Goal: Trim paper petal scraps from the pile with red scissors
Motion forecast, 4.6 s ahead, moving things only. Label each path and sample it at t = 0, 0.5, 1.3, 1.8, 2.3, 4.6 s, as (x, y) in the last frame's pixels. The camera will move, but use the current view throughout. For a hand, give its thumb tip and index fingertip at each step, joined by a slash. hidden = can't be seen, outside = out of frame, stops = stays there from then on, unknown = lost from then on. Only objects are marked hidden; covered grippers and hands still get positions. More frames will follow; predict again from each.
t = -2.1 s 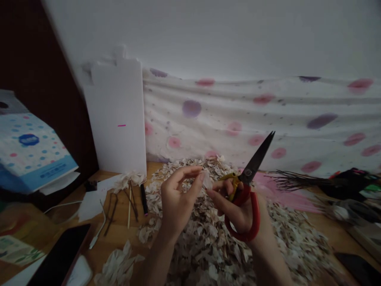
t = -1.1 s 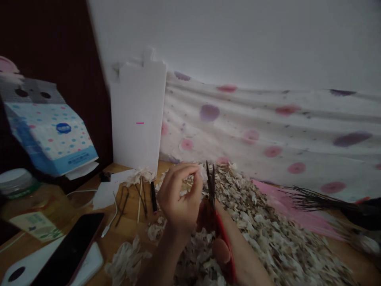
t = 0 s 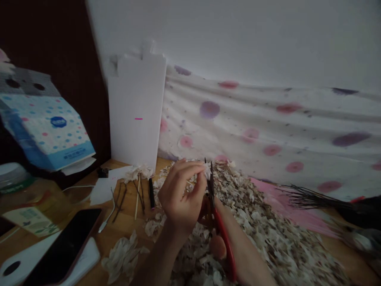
red-handled scissors: (213, 207) (215, 205) (215, 205) (251, 196) (269, 194) (332, 250)
white paper petal: (207, 170) (209, 171) (203, 168) (206, 172) (227, 187) hidden
left hand: (198, 171)/(208, 170) (199, 171)/(209, 170) (198, 168)/(201, 165) (203, 167)/(201, 165) (222, 183)/(223, 176) outside
right hand: (214, 243)/(204, 220) (215, 239)/(204, 218) (215, 233)/(211, 225) (220, 194)/(231, 212) (229, 189)/(241, 200) (328, 251)/(341, 282)

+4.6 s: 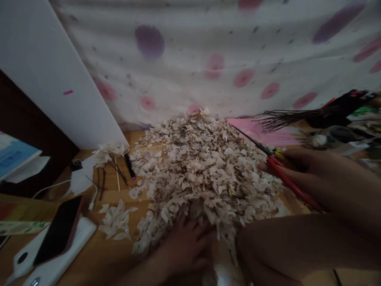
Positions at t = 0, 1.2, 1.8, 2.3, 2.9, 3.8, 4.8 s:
red-handled scissors: (271, 157) (271, 149) (299, 165) (221, 210) (243, 221) (293, 238) (278, 233)
left hand: (212, 264)/(218, 231) (178, 204)/(184, 201) (172, 187)/(172, 186) (169, 200)/(172, 199) (197, 224)/(203, 217) (193, 235)/(198, 228) (175, 199)/(177, 201)
right hand: (263, 160)/(279, 178) (261, 145)/(281, 173) (258, 161)/(287, 178) (219, 217)/(227, 224) (215, 218)/(231, 228) (274, 224)/(267, 236) (272, 259)/(260, 213)

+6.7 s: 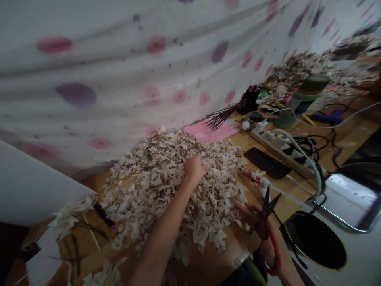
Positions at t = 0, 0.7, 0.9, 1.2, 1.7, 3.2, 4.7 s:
red-handled scissors: (264, 217) (231, 215) (206, 226) (185, 237) (175, 237) (181, 245) (177, 248)
white paper petal: hidden (196, 204) (176, 230) (158, 247) (146, 250) (149, 222) (152, 222)
left hand: (207, 164)/(204, 160) (191, 212)/(182, 199) (174, 236)/(166, 220) (161, 258)/(157, 235) (144, 260)/(144, 265) (144, 224)/(146, 221) (153, 227)/(151, 234)
right hand: (256, 235)/(246, 205) (206, 215)/(217, 203) (179, 228)/(194, 215) (158, 245)/(174, 226) (153, 250)/(167, 229) (159, 283)/(170, 237) (154, 263)/(173, 244)

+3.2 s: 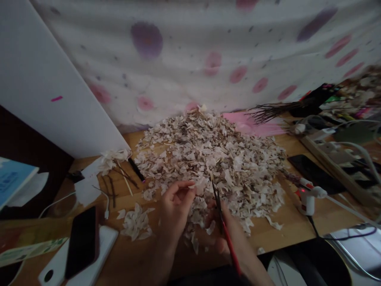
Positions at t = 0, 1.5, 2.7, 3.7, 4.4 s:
red-handled scissors: (221, 217) (215, 218) (217, 223) (219, 225) (220, 226)
white paper petal: (198, 187) (197, 188) (195, 188) (197, 197) (199, 202)
left hand: (194, 187)/(193, 185) (199, 193)/(195, 198) (198, 196)/(196, 203) (200, 199)/(198, 205) (203, 206)/(198, 210)
right hand: (201, 239)/(206, 207) (197, 222)/(205, 214) (200, 248)/(210, 222) (200, 242)/(207, 216) (202, 253)/(209, 217)

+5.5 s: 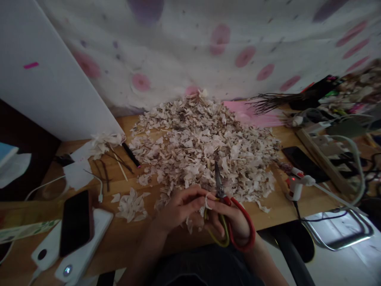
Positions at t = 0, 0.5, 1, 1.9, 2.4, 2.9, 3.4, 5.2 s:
red-handled scissors: (223, 201) (222, 203) (218, 206) (210, 211) (211, 211) (216, 212) (215, 213) hidden
white paper petal: (208, 203) (195, 189) (194, 181) (195, 183) (193, 181) (197, 186) (198, 187) (193, 199)
left hand: (206, 198)/(213, 200) (193, 184)/(191, 187) (194, 181)/(190, 181) (196, 184)/(191, 183) (195, 185)/(192, 183) (198, 187)/(197, 189) (198, 189)/(196, 193) (197, 201)/(195, 203)
right hand: (205, 198)/(218, 228) (221, 202)/(204, 201) unknown

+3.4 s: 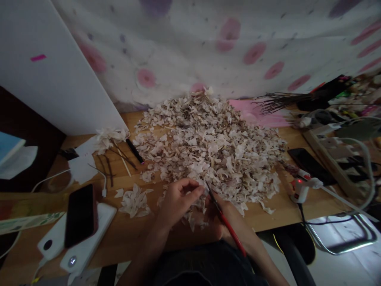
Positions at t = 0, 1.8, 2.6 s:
red-handled scissors: (220, 212) hidden (215, 206)
white paper petal: (203, 186) (198, 198) (191, 201)
left hand: (203, 187)/(200, 191) (202, 199)/(199, 201) (193, 200)/(189, 204)

